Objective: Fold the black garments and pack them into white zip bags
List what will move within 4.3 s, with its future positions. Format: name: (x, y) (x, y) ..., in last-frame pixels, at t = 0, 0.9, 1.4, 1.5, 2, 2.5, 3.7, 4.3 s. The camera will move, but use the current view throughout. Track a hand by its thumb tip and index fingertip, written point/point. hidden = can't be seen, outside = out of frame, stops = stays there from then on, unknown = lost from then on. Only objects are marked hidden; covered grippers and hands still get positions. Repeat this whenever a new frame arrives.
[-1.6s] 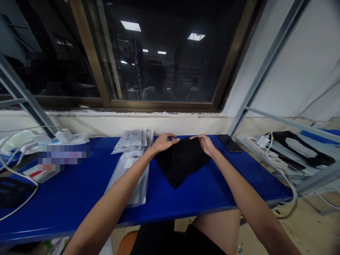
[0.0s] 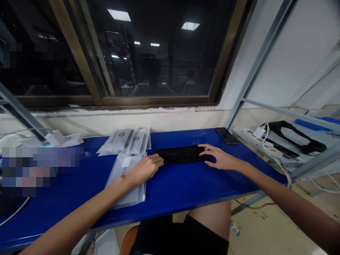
black garment: (181, 154) (186, 172) (184, 170) (187, 170) (203, 153) (187, 167) (173, 156) (175, 161)
left hand: (160, 164)/(164, 168) (157, 166)/(159, 164) (178, 191)/(181, 173) (178, 178)/(181, 171) (177, 153)/(183, 151) (178, 194)/(182, 189) (163, 148)/(168, 143) (163, 148)/(165, 146)
right hand: (208, 161)/(200, 157) (209, 158)/(208, 158) (201, 181)/(193, 163) (207, 171)/(199, 160) (216, 159)/(210, 155) (203, 157)/(193, 160) (175, 147)/(174, 144) (170, 157)/(171, 154)

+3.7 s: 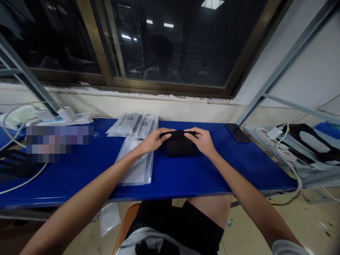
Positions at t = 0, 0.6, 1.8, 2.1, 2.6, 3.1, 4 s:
black garment: (181, 145) (183, 149) (201, 129) (206, 133) (200, 137) (203, 135) hidden
white zip bag with logo: (135, 162) (135, 162) (175, 134) (183, 132) (186, 134) (186, 132) (180, 127)
left hand: (172, 135)/(177, 131) (173, 135)/(175, 133) (182, 154)/(196, 136) (182, 135)/(179, 116) (189, 140)/(185, 133) (186, 141)/(183, 135) (158, 111)/(153, 102)
right hand: (184, 135)/(183, 133) (179, 145)/(179, 142) (191, 132)/(193, 134) (190, 135)/(191, 129) (190, 131)/(192, 128) (192, 130)/(195, 125) (201, 124)/(198, 124)

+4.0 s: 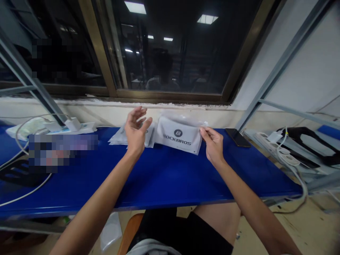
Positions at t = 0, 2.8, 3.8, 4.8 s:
white zip bag with logo: (180, 134) (148, 129) (151, 129) (147, 136)
stack of packed white zip bags: (127, 137) (147, 141) (148, 134) (146, 146)
left hand: (159, 120)/(154, 112) (146, 124)/(145, 124) (149, 133)/(147, 125) (132, 122)/(143, 125)

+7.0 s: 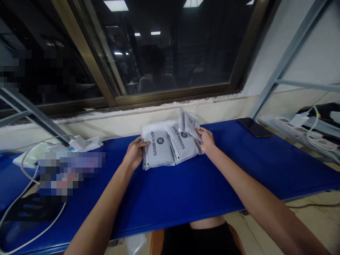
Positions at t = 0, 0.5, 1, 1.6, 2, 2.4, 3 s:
white zip bag with logo: (190, 125) (181, 128) (184, 137) (147, 147) (153, 142) (155, 137) (157, 133)
stack of packed white zip bags: (167, 146) (168, 152) (150, 142) (159, 148) (157, 142) (155, 141) (157, 145)
left hand: (152, 143)/(149, 136) (162, 140)/(158, 135) (150, 130)/(151, 130) (150, 132)/(151, 135) (152, 130)/(150, 128) (157, 143)/(151, 130) (152, 131)/(155, 133)
right hand: (194, 130)/(194, 127) (186, 132)/(187, 128) (191, 120)/(183, 114) (151, 120)/(153, 113) (157, 130)/(160, 126) (160, 144)/(162, 120) (159, 129)/(164, 122)

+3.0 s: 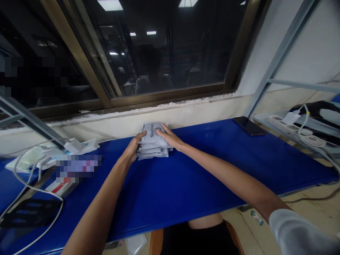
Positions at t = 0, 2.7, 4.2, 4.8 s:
white zip bag with logo: (154, 134) (156, 130) (191, 120) (205, 182)
stack of packed white zip bags: (154, 146) (157, 142) (156, 138) (156, 138)
left hand: (148, 133)/(152, 134) (138, 126)/(142, 124) (278, 169)/(269, 171) (185, 165)/(182, 158)

